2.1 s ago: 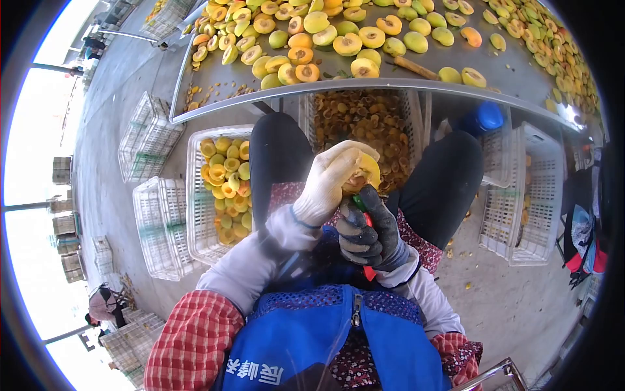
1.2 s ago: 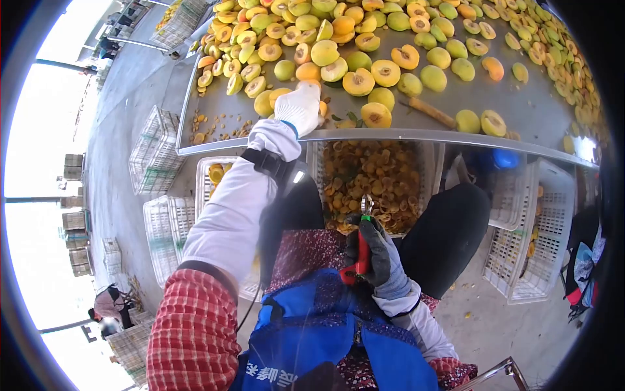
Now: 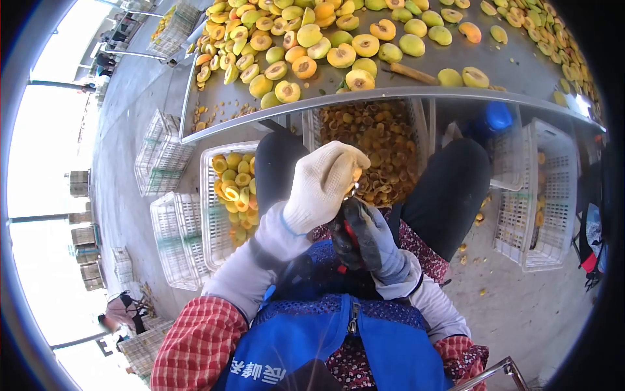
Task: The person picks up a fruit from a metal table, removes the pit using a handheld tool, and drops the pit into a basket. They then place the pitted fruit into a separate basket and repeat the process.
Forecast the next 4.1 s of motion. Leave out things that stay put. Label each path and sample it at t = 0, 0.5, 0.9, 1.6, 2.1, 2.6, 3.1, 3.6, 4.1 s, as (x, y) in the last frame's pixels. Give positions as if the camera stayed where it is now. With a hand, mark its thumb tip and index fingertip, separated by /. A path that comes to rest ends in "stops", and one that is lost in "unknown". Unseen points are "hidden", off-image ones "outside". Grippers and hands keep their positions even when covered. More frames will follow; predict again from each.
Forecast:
red-handled pitting tool: (349, 225) (362, 211) (362, 186) (349, 174) (353, 199) (358, 207) (351, 198) (355, 177) (369, 153)
orange peach half: (352, 174) (250, 156) hidden hidden hidden hidden hidden hidden hidden
yellow peach half: (287, 92) (287, 92) (292, 82) (338, 148) (351, 168) (348, 169) (265, 140) hidden hidden
orange peach half: (304, 67) (304, 67) (304, 67) (304, 67) (304, 67) (304, 67) (304, 67) (310, 71) (341, 164)
peach pit: (344, 157) (355, 169) hidden hidden hidden hidden hidden hidden hidden
peach pit: (287, 91) (287, 91) (299, 105) (336, 151) (340, 162) (344, 172) (342, 160) hidden hidden
left hand: (348, 159)/(360, 166) (248, 128)/(251, 130) (303, 89)/(292, 82) (322, 128)/(340, 131) (342, 154)/(354, 152) (336, 145)/(356, 155) (268, 130)/(266, 130) (318, 69)/(307, 62) (346, 138)/(346, 140)
right hand: (355, 205)/(336, 214) (366, 185)/(352, 200) (369, 161)/(352, 175) (337, 181)/(349, 172) (348, 201)/(341, 199) (358, 184)/(343, 197) (354, 173)/(339, 185) (358, 159)/(342, 165) (354, 163)/(358, 147)

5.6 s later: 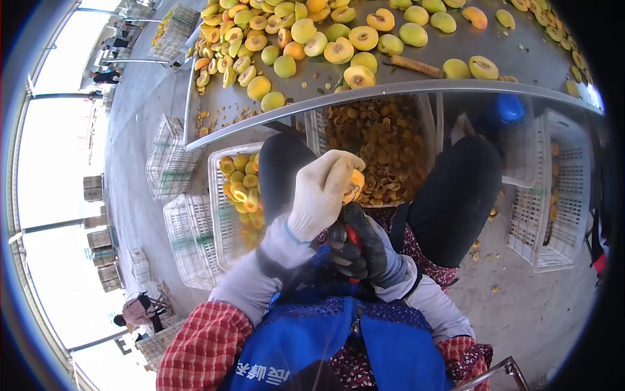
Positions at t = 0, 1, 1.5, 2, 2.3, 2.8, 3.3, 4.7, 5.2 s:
red-handled pitting tool: (351, 233) (363, 189) (371, 170) (356, 202) (367, 222) (354, 205) (370, 185) (364, 212) (364, 188)
large yellow peach half: (359, 77) (362, 75) (354, 150) (353, 175) (355, 179) hidden hidden hidden hidden
small green peach half: (284, 65) (284, 65) (284, 65) (284, 65) (284, 65) (284, 65) (301, 82) (304, 168) hidden
left hand: (344, 162)/(358, 168) (366, 77)/(352, 55) (348, 127)/(357, 133) (348, 153)/(361, 159) (350, 157)/(366, 164) (249, 134)/(239, 134) (302, 68)/(312, 69) (292, 143)/(318, 152) (374, 67)/(356, 46)
right hand: (355, 213)/(341, 231) (371, 166)/(354, 174) (366, 177)/(366, 164) (348, 213)/(349, 209) (369, 195)/(360, 220) (359, 176)/(344, 192) (375, 166)/(358, 180) (364, 184)/(358, 215) (371, 161)/(354, 174)

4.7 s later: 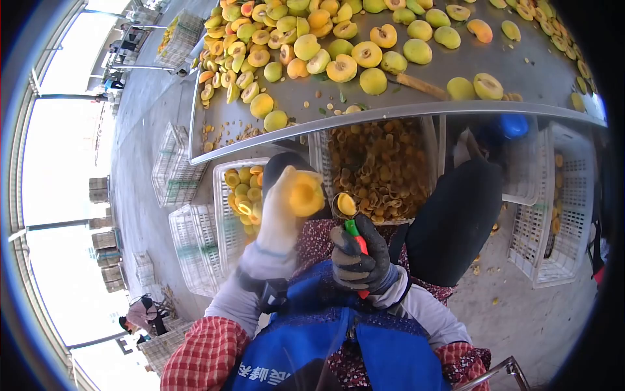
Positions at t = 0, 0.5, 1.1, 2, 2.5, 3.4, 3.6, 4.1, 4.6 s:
red-handled pitting tool: (358, 242) (362, 213) (380, 194) (359, 249) (361, 227) (367, 209) (373, 201) (385, 192) (386, 208)
yellow-green peach half: (373, 81) (373, 81) (360, 170) (360, 202) (350, 193) hidden hidden hidden hidden
pale green peach half: (318, 62) (318, 62) (318, 62) (318, 62) (318, 62) (320, 55) (317, 68) (357, 181) (347, 201)
left hand: (291, 172)/(317, 181) (375, 90)/(358, 68) (350, 177)/(370, 141) (356, 186)/(369, 184) (343, 170)/(358, 174) (323, 68)/(317, 48) (317, 77)/(322, 60) (355, 174)/(354, 150) (350, 190)/(353, 187)
right hand: (360, 215)/(353, 246) (371, 185)/(353, 198) (378, 201)/(369, 196) (367, 231)/(347, 245) (362, 206)/(358, 230) (377, 182)/(358, 197) (384, 178)/(366, 191) (373, 190)/(364, 181) (368, 209)/(376, 190)

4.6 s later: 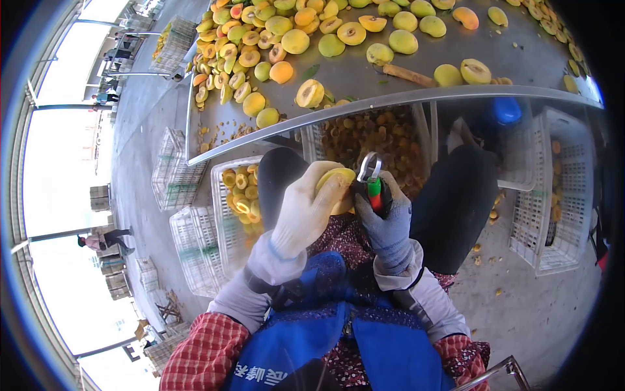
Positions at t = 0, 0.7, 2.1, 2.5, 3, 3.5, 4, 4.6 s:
red-handled pitting tool: (374, 194) (343, 211) (336, 227) (344, 248) (342, 248) (340, 248) (348, 225) (375, 181)
pale green peach half: (336, 190) (325, 196) (330, 203) (333, 208) (332, 210) (321, 213) hidden hidden
golden peach half: (310, 94) (310, 94) (310, 94) (310, 94) (310, 94) (310, 94) (310, 94) (322, 110)
left hand: (336, 177)/(340, 175) (309, 172)/(329, 173) (332, 185)/(338, 185) (332, 186)/(347, 191) (334, 191)/(347, 192) (315, 184)/(338, 191) (214, 170)/(211, 170) (327, 127)/(319, 83)
right hand: (356, 195)/(363, 176) (337, 222)/(344, 210) (337, 227)/(329, 235) (345, 224)/(342, 251) (343, 223)/(337, 251) (345, 219)/(338, 250) (352, 199)/(337, 221) (374, 167)/(361, 170)

